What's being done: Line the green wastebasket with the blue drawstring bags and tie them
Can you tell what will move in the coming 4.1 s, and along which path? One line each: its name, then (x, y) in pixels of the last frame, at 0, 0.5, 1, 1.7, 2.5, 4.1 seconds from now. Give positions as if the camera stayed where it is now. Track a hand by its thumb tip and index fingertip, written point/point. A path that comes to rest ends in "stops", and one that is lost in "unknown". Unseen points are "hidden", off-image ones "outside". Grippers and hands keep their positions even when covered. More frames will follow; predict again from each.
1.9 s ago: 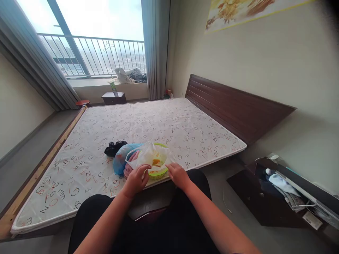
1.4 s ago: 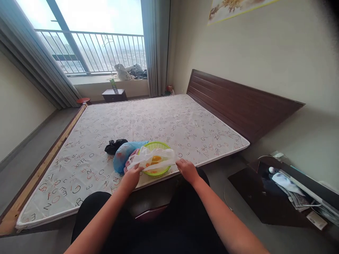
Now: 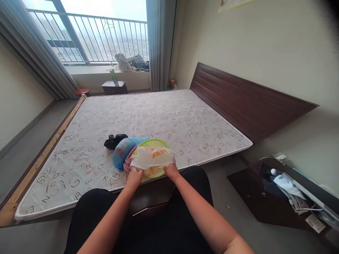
white plastic bag with orange print: (153, 160) (149, 168) (151, 171) (150, 175) (142, 182) (142, 171)
green plastic wastebasket: (153, 159) (148, 168) (153, 172) (151, 175) (142, 181) (142, 173)
left hand: (143, 167)/(135, 162) (134, 172)/(129, 166) (136, 176)/(134, 171) (138, 162)/(138, 158) (136, 166)/(136, 164) (123, 162)/(120, 156)
right hand: (165, 168)/(168, 154) (164, 170)/(164, 163) (162, 150)/(162, 154) (161, 154)/(162, 157) (158, 166)/(159, 166) (161, 164)/(159, 163)

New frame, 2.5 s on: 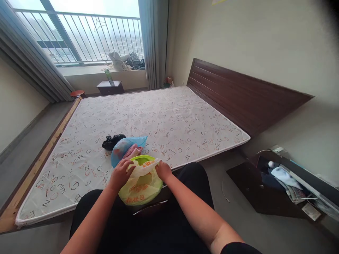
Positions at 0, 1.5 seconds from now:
white plastic bag with orange print: (141, 181) (141, 170)
green plastic wastebasket: (141, 181) (141, 172)
left hand: (134, 166)/(134, 164) (121, 162)/(118, 157)

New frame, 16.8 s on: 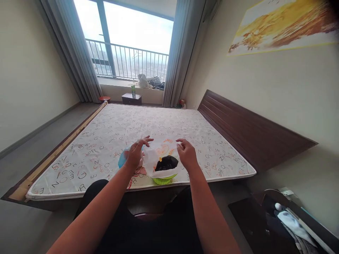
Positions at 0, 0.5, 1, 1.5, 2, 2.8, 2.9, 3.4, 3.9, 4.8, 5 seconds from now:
white plastic bag with orange print: (163, 158) (164, 175) (165, 161) (161, 159) (161, 160) (166, 169) stops
black bundled bag: (166, 164) (168, 170) (173, 166) hidden hidden hidden hidden hidden hidden hidden hidden
left hand: (143, 140)/(146, 148) (161, 154)/(163, 170) (172, 169)/(173, 159) (170, 169)/(171, 158) (174, 171)/(169, 154) (176, 175)/(173, 179) (176, 176)/(172, 182) (173, 172)/(172, 178) (167, 164)/(168, 167) (167, 165)/(168, 170) (169, 168)/(171, 173)
right hand: (178, 145)/(176, 141) (163, 159)/(159, 156) (175, 150)/(174, 151) (166, 165)/(164, 166) (170, 168)/(163, 166) (167, 168)/(165, 167) (169, 163)/(166, 163) (174, 165)/(172, 167) (170, 175)/(168, 176) (167, 171)/(164, 166) (169, 173)/(167, 164)

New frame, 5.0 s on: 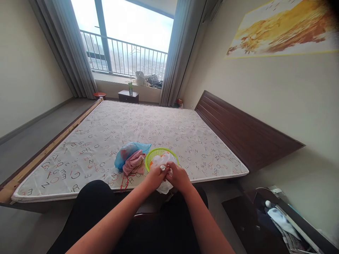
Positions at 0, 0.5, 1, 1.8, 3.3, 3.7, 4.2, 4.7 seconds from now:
left hand: (169, 169)/(171, 173) (169, 172)/(172, 172) (168, 172)/(172, 171) (167, 171)/(171, 170) (162, 164)/(165, 167) (161, 163)/(165, 167) (161, 164)/(165, 168) (164, 166)/(166, 170)
right hand: (168, 173)/(166, 164) (168, 173)/(166, 166) (166, 173)/(163, 168) (172, 165)/(170, 162) (166, 166)/(169, 158) (163, 170)/(162, 167) (164, 170)/(164, 171) (167, 168)/(164, 173)

